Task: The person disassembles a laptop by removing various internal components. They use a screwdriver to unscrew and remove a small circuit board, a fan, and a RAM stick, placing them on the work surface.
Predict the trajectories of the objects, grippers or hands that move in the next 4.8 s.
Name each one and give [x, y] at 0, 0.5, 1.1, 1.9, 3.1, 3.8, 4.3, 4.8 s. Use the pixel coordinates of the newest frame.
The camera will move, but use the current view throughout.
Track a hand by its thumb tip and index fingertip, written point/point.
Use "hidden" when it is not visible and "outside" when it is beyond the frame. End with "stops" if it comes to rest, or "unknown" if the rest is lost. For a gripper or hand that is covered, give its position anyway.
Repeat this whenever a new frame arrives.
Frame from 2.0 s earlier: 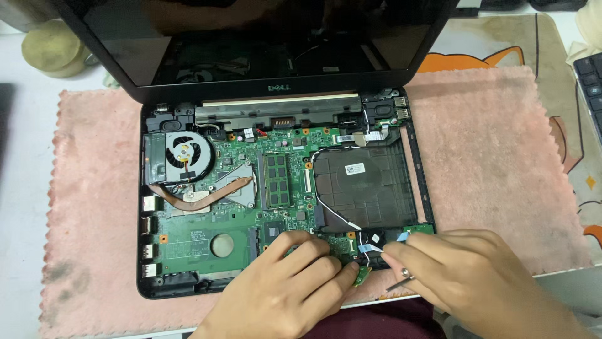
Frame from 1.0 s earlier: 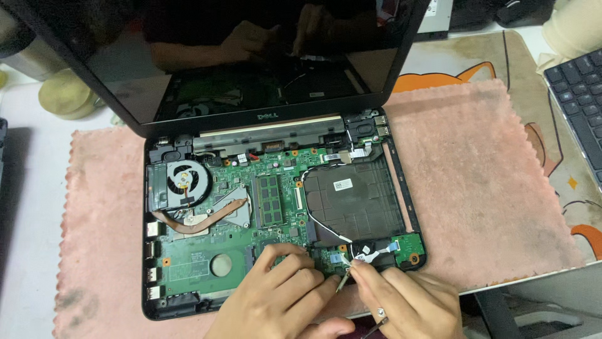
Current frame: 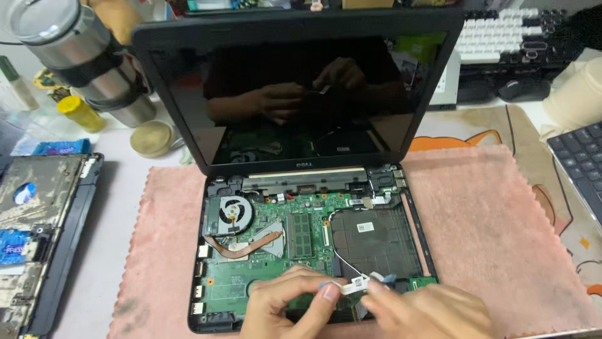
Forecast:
white bent ribbon cable with blue ends: [357, 283] [349, 290] [399, 252] [429, 237] stops
small green circuit board: [422, 283] [422, 283] [422, 283] [422, 283] [426, 291] [430, 289] [488, 253] [464, 240]
thin metal screwdriver: hidden hidden hidden hidden [451, 290] [453, 275] [504, 234] [504, 190]
thin metal screwdriver: [420, 323] [430, 309] [475, 311] [534, 312] [450, 275] hidden hidden hidden
left hand: [337, 283]/[346, 285] [335, 291]/[334, 291] [335, 300]/[329, 279] [345, 292]/[345, 290] [337, 287]/[338, 281] stops
right hand: [371, 288]/[368, 282] [376, 292]/[364, 281] [427, 269]/[418, 258] [480, 303]/[468, 284] [423, 310]/[421, 291] [437, 302]/[449, 296] [490, 268]/[517, 248] [501, 220]/[467, 189]

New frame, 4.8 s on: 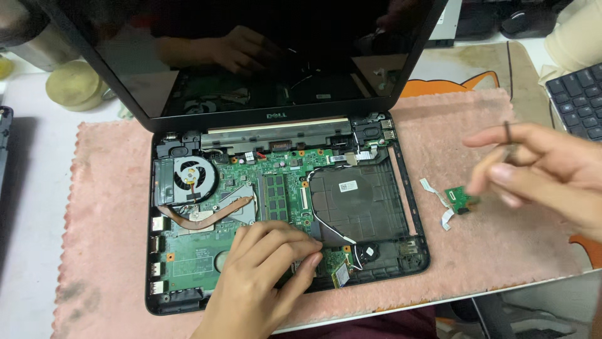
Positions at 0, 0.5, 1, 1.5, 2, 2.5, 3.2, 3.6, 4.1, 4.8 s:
thin metal screwdriver: [508, 139] [400, 162] [361, 151] [361, 149] [357, 148] [356, 154] [427, 112] [421, 156] [408, 157] [391, 152]
thin metal screwdriver: hidden hidden hidden hidden hidden hidden [473, 89] [454, 128] [433, 172] [396, 186]
left hand: [318, 257]/[318, 253] [309, 254]/[311, 251] [291, 242]/[309, 231] [294, 216]/[295, 205] [304, 197]/[304, 178] [304, 195]/[305, 175] [333, 179]/[335, 148] [351, 172]/[342, 152] [344, 163]/[334, 159] [343, 164]/[335, 154]
right hand: [500, 174]/[465, 140] [410, 170]/[433, 169] [371, 148]/[365, 143] [366, 146]/[362, 142] [364, 144]/[360, 143] [362, 152]/[354, 156] [416, 116]/[424, 107] [411, 158]/[408, 145] [403, 159]/[403, 146] [391, 170]/[383, 153]

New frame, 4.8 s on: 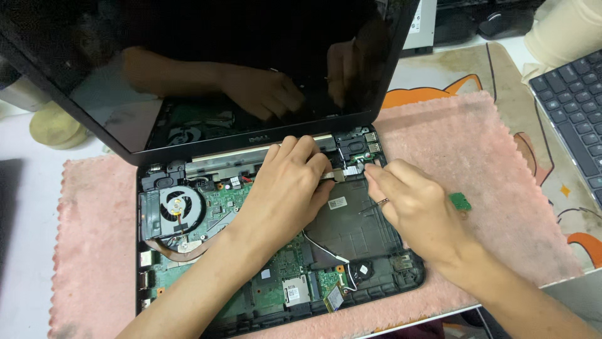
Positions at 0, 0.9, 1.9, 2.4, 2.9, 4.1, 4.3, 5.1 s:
short silver-white ribbon cable: [348, 171] [348, 171] [347, 175] [353, 181] [357, 190] [366, 217] [367, 219] [428, 191]
thin metal screwdriver: [374, 168] [380, 157] hidden hidden [383, 182] hidden hidden [446, 161]
thin metal screwdriver: [383, 202] [397, 198] [382, 209] [385, 211] [387, 225] [406, 253] [409, 257] [467, 173]
left hand: [329, 182]/[319, 173] [333, 170]/[319, 171] [338, 185]/[340, 185] [343, 186]/[344, 174] [351, 197]/[342, 192] [359, 223]/[360, 227] [364, 228]/[371, 230] [304, 255]/[312, 258]
right hand: [376, 185]/[367, 168] [387, 164]/[384, 142] [373, 177]/[365, 159] [375, 176]/[363, 166] [368, 190]/[363, 180] [373, 223]/[371, 206] [379, 223]/[374, 207] [449, 189]/[447, 199]

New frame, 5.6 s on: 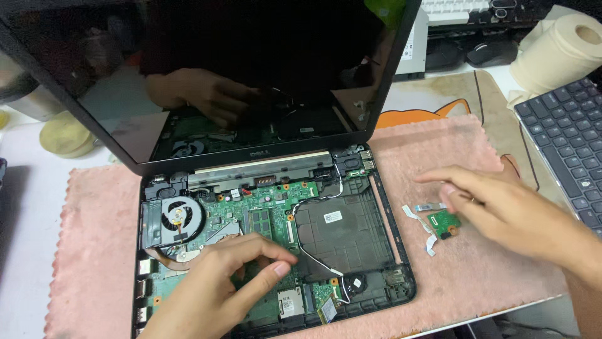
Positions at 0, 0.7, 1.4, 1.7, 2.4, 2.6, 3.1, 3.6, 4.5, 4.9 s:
thin metal screwdriver: [426, 177] [402, 174] [325, 247] [275, 229] hidden hidden hidden hidden hidden hidden
thin metal screwdriver: hidden hidden hidden hidden [403, 154] [385, 149] [365, 142] [364, 144] [356, 155] [359, 153]
left hand: [286, 266]/[296, 265] [283, 249]/[284, 241] [299, 257]/[304, 250] [251, 226]/[260, 222] [203, 216]/[233, 202] [215, 219]/[229, 208] [233, 224]/[236, 227] [242, 227]/[245, 230] [250, 230]/[251, 234] [252, 233]/[253, 237]
right hand: [448, 193]/[420, 183] [382, 174]/[374, 168] [325, 253]/[313, 248] [389, 210]/[372, 172] [397, 159]/[390, 160] [381, 148]/[378, 147] [356, 151]/[356, 143] [352, 156]/[354, 147] [345, 160]/[348, 143] [352, 156]/[358, 139]

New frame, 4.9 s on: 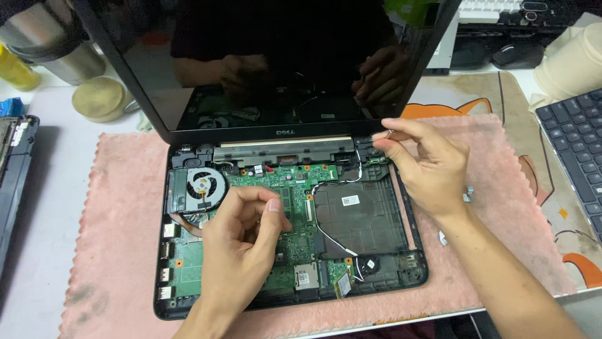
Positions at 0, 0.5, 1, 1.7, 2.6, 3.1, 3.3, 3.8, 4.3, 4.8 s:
right hand: [377, 140]/[386, 123] [370, 147]/[378, 123] [382, 142]/[383, 121] [383, 138]/[387, 119] [391, 135]/[398, 116] [390, 133]/[395, 113] [395, 134]/[392, 113] [397, 133]/[394, 109] [397, 134]/[398, 105] [396, 132]/[396, 104]

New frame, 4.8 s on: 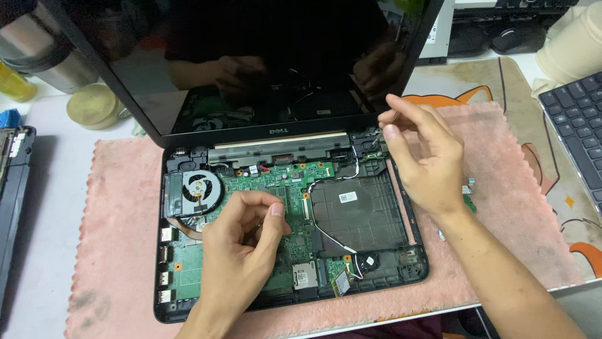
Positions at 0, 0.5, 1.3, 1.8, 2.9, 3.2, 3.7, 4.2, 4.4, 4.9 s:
thin metal screwdriver: [386, 128] [386, 129] [407, 121] [392, 125] [381, 160] [382, 153] [381, 153] [382, 159] [366, 200] [344, 232]
left hand: [279, 210]/[280, 212] [279, 209]/[280, 211] [280, 209]/[280, 213] [278, 209]/[280, 213] [279, 208]/[279, 214] [277, 209]/[278, 213] [277, 209]/[279, 214] [290, 216]/[285, 213] [302, 225]/[299, 215] [309, 239]/[314, 225]
right hand: [390, 126]/[388, 98] [379, 130]/[388, 105] [407, 119]/[419, 86] [387, 130]/[386, 117] [369, 155]/[373, 161] [366, 153]/[372, 157] [369, 154]/[377, 155] [375, 163]/[374, 164] [343, 196]/[345, 200] [318, 231]/[323, 231]

